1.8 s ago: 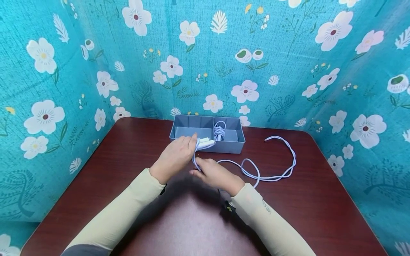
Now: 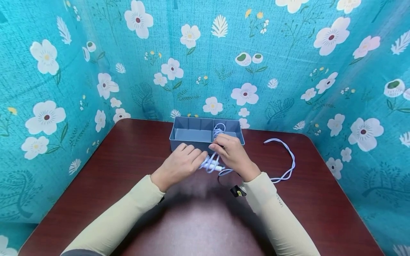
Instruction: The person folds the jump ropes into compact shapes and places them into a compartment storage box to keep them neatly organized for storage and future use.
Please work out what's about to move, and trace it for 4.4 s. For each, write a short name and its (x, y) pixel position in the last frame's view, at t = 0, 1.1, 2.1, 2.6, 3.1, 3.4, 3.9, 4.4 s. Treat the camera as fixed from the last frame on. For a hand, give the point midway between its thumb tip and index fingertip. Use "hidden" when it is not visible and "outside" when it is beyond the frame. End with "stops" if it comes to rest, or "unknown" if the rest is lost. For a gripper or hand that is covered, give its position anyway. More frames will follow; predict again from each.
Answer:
light blue jump rope: (210, 164) (199, 145) (191, 138) (200, 148) (205, 155) (208, 159) (207, 157) (203, 149)
left hand: (205, 156) (193, 140) (186, 135) (195, 143) (201, 151) (202, 154) (202, 153) (197, 145)
right hand: (215, 149) (206, 154) (206, 164) (212, 154) (214, 151) (215, 149) (214, 149) (214, 153)

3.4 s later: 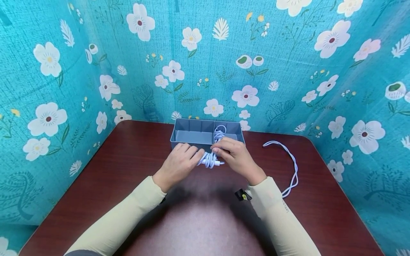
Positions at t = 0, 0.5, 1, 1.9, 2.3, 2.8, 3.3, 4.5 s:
light blue jump rope: (209, 161) (208, 159) (204, 151) (196, 144) (198, 148) (203, 155) (207, 161) (210, 154)
left hand: (203, 156) (203, 154) (198, 147) (189, 140) (194, 143) (198, 150) (202, 155) (203, 148)
right hand: (216, 151) (215, 151) (215, 155) (210, 168) (215, 160) (216, 156) (214, 154) (214, 150)

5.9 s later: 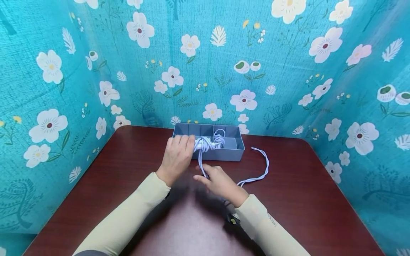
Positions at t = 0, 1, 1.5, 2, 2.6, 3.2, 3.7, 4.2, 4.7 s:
light blue jump rope: (202, 144) (204, 150) (207, 160) (211, 162) (212, 162) (207, 156) (202, 148) (204, 148) (205, 149)
left hand: (195, 140) (198, 145) (202, 152) (204, 155) (204, 155) (201, 150) (196, 144) stops
right hand: (198, 176) (208, 168) (210, 158) (212, 152) (215, 150) (212, 156) (204, 165) (198, 174) (205, 167)

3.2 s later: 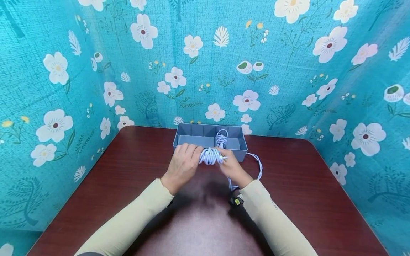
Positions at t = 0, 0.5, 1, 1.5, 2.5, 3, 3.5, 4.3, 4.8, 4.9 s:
light blue jump rope: (209, 156) (205, 148) (206, 148) (208, 149) (214, 160) (215, 163) (213, 160) (205, 145) (201, 141) (196, 138)
left hand: (203, 150) (198, 144) (199, 144) (200, 143) (206, 153) (207, 156) (206, 154) (197, 142) (193, 139) (189, 136)
right hand: (214, 157) (207, 165) (201, 174) (207, 167) (215, 151) (215, 150) (219, 153) (208, 159) (208, 164) (210, 168)

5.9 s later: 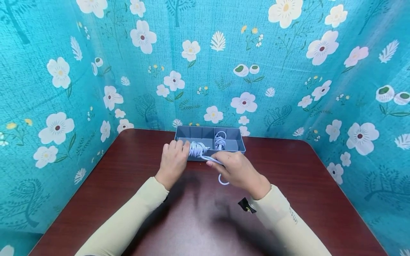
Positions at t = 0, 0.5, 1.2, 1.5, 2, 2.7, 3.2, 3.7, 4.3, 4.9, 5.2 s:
light blue jump rope: (197, 149) (206, 157) (212, 165) (213, 168) (214, 166) (204, 149) (202, 144) (199, 143) (203, 151) (215, 170) (214, 171)
left hand: (188, 145) (198, 152) (203, 158) (206, 162) (206, 158) (195, 144) (194, 143) (189, 140) (195, 146) (207, 158) (207, 160)
right hand: (214, 164) (220, 152) (226, 143) (225, 141) (222, 144) (219, 158) (203, 169) (199, 181) (212, 171) (211, 164) (212, 157)

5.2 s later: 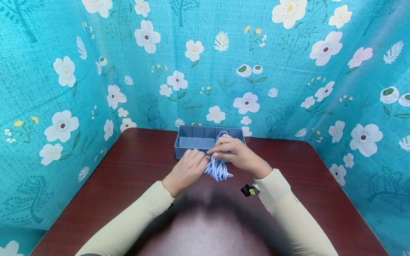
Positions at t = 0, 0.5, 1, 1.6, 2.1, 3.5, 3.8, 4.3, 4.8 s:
light blue jump rope: (217, 170) (217, 168) (213, 158) (212, 151) (206, 145) (210, 140) stops
left hand: (210, 159) (210, 159) (206, 153) (201, 147) (196, 144) (204, 151) (192, 145) (178, 142) (179, 141)
right hand: (215, 157) (216, 154) (218, 153) (211, 158) (211, 150) (221, 138) (221, 138) stops

